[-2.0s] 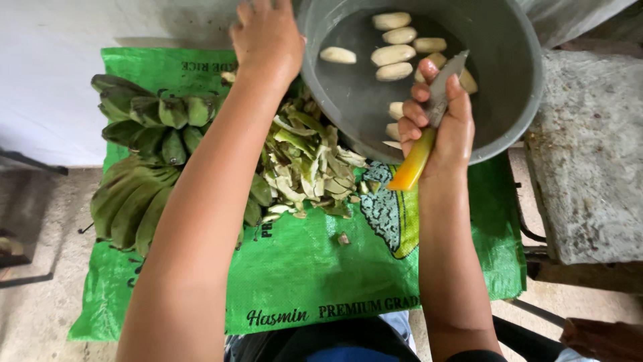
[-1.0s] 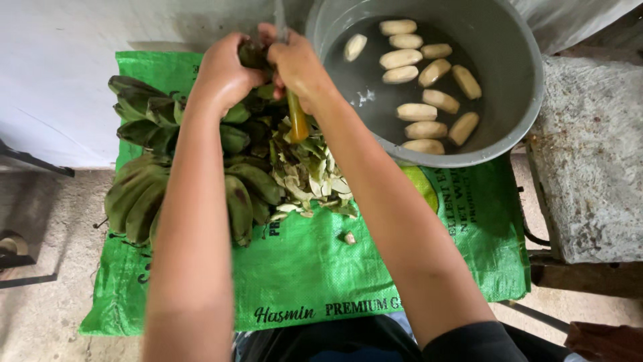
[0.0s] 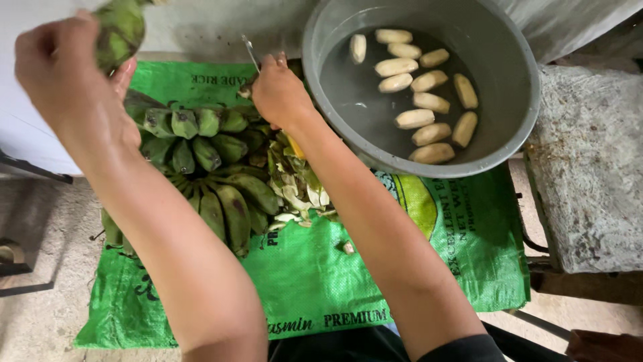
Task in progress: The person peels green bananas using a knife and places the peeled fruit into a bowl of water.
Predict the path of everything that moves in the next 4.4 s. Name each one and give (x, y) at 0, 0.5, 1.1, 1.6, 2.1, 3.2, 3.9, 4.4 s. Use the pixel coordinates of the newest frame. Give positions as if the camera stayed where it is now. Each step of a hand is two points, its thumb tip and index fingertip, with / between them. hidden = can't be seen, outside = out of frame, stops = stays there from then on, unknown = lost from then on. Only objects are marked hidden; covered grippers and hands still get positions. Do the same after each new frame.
knife with yellow handle: (273, 98) (268, 102) (267, 89) (267, 95) (271, 103) (310, 152) (312, 168) (314, 174)
single green banana: (119, 32) (155, 69) (146, 74) (206, 78) (189, 82) (279, 132) (284, 147) (284, 152)
small bunch of green bananas: (251, 95) (247, 78) (237, 80) (237, 73) (230, 77) (239, 79) stops
left hand: (90, 24)/(76, 33) (121, 80)/(142, 64) (116, 88)/(135, 70) (173, 82)/(199, 75) (166, 86)/(188, 79) (287, 143)/(275, 119) (291, 163)/(280, 130) (290, 170)/(282, 136)
right hand: (267, 81)/(269, 77) (251, 87)/(252, 75) (265, 81)/(263, 72) (239, 79)/(241, 58) (240, 82)/(246, 65) (307, 161)/(318, 122) (302, 180)/(308, 128) (309, 187)/(307, 138)

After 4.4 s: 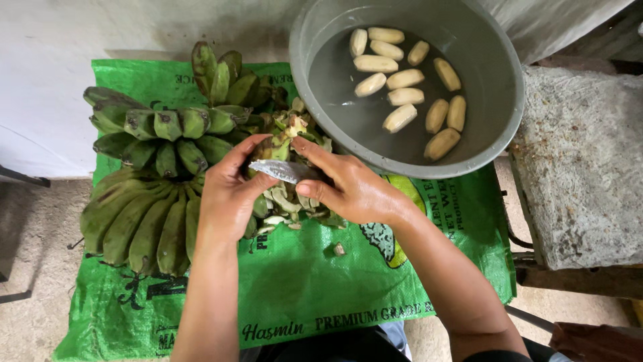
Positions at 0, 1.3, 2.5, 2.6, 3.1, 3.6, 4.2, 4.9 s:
single green banana: (273, 155) (276, 170) (267, 173) (265, 170) (256, 171) (263, 176) (239, 155) (260, 156)
left hand: (279, 174)/(271, 138) (278, 191)/(280, 156) (256, 177)/(272, 159) (257, 172)/(270, 157) (250, 169)/(258, 157) (259, 174)/(274, 174) (241, 157)/(236, 144) (272, 167)/(251, 149)
right hand: (299, 191)/(296, 141) (311, 196)/(299, 164) (306, 188)/(287, 163) (301, 183)/(284, 159) (296, 182)/(276, 160) (298, 180)/(281, 169) (295, 158)/(289, 159) (306, 150)/(288, 159)

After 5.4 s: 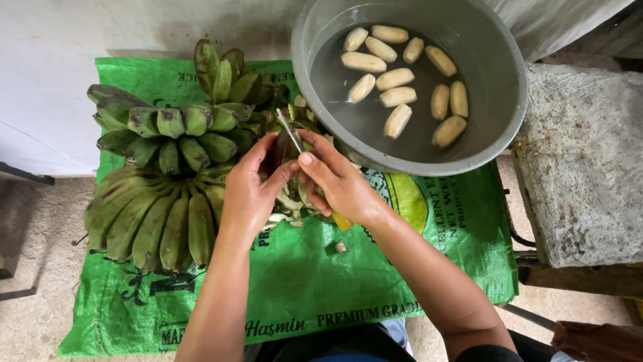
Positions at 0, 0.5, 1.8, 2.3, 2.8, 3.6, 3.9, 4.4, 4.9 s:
knife with yellow handle: (311, 169) (313, 168) (305, 158) (301, 149) (305, 152) (309, 150) (308, 160) (314, 159) (308, 179)
single green banana: (277, 154) (282, 152) (281, 154) (280, 153) (281, 154) (242, 144) (251, 139) (270, 141) (272, 136)
left hand: (296, 167)/(283, 138) (287, 169)/(278, 135) (296, 167)/(287, 138) (290, 162)/(273, 130) (293, 170)/(286, 141) (254, 159)/(244, 126) (259, 150)/(235, 131) (269, 148)/(265, 127) (266, 136)/(256, 128)
right hand: (307, 156)/(298, 137) (298, 178)/(306, 126) (296, 163)/(307, 132) (291, 149)/(301, 114) (298, 154)/(304, 132) (294, 125)/(302, 147) (295, 140)/(300, 121) (312, 137)/(292, 130) (312, 159)/(293, 136)

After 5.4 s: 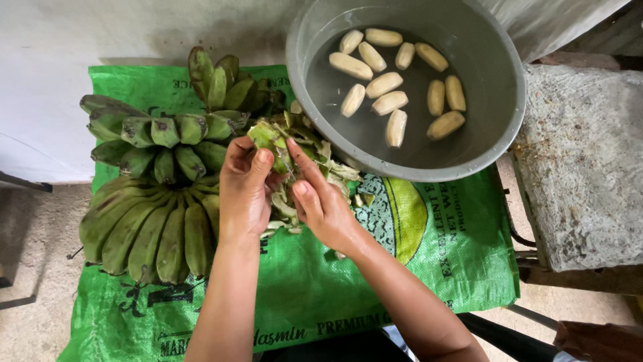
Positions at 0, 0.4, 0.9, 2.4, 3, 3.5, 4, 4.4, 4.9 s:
knife with yellow handle: (299, 188) (299, 181) (309, 190) (308, 183) (309, 181) (318, 188) (322, 191) (317, 195) (312, 188)
single green banana: (269, 146) (269, 142) (270, 151) (276, 152) (277, 151) (274, 154) (273, 158) (275, 151) (280, 154)
left hand: (262, 153)/(258, 141) (267, 152)/(260, 138) (273, 158)/(263, 135) (287, 170)/(270, 130) (291, 168)/(270, 134) (284, 170)/(268, 137) (277, 174)/(271, 141) (287, 167)/(274, 135) (288, 171)/(272, 137)
right hand: (295, 184)/(294, 142) (295, 178)/(292, 143) (304, 175)/(287, 160) (304, 177)/(291, 146) (303, 173)/(295, 141) (308, 172)/(293, 152) (307, 173)/(291, 156) (306, 171)/(291, 146) (301, 171)/(295, 142)

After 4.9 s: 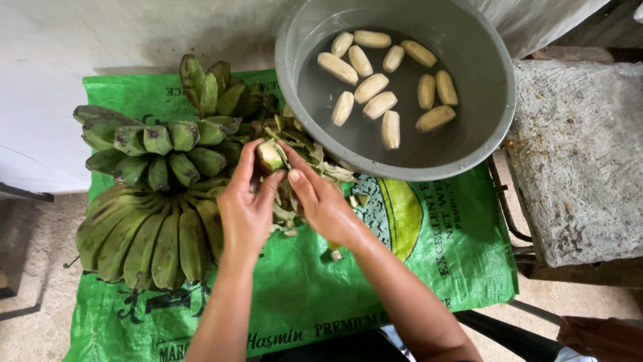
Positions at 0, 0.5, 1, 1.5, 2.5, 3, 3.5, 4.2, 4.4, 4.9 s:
knife with yellow handle: (303, 189) (319, 191) (332, 202) (307, 186) (301, 192) (312, 193) (298, 186) (305, 187) (317, 192) (308, 193)
single green banana: (270, 157) (267, 156) (211, 132) (250, 143) (256, 146) (256, 151) (258, 146) (261, 153) (257, 158) (215, 141)
left hand: (279, 173)/(261, 140) (273, 173)/(268, 140) (195, 137)/(200, 122) (249, 154)/(249, 132) (261, 162)/(257, 130) (255, 158)/(258, 137) (268, 160)/(255, 132) (270, 163)/(255, 131) (265, 172)/(261, 140) (201, 146)/(207, 122)
right hand: (291, 172)/(285, 144) (307, 164)/(291, 153) (315, 172)/(303, 158) (293, 172)/(298, 139) (289, 183)/(288, 145) (292, 168)/(283, 154) (284, 171)/(285, 132) (287, 165)/(282, 142) (297, 162)/(288, 144) (288, 161)/(280, 145)

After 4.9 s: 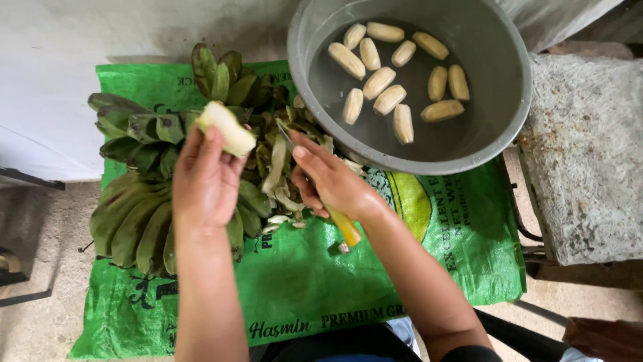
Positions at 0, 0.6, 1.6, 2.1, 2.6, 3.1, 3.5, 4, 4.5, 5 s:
knife with yellow handle: (318, 185) (303, 177) (317, 181) (302, 180) (301, 175) (307, 175) (318, 186) (331, 191) (313, 181) (323, 181)
single green banana: (226, 130) (255, 133) (259, 136) (253, 135) (253, 132) (260, 133) (268, 137) (272, 147) (274, 139) (282, 147)
left hand: (212, 134)/(219, 111) (251, 142)/(250, 117) (246, 142)/(251, 117) (231, 137)/(246, 120) (233, 136)/(246, 120) (242, 140)/(253, 124) (257, 142)/(257, 118) (257, 144)/(271, 128) (265, 143)/(266, 121) (283, 155)/(281, 131)
right hand: (299, 152)/(290, 136) (288, 165)/(288, 123) (303, 157)/(284, 131) (285, 174)/(286, 125) (283, 168)/(282, 124) (283, 156)/(282, 125) (299, 158)/(289, 135) (314, 164)/(298, 153) (298, 160)/(294, 122) (309, 155)/(299, 132)

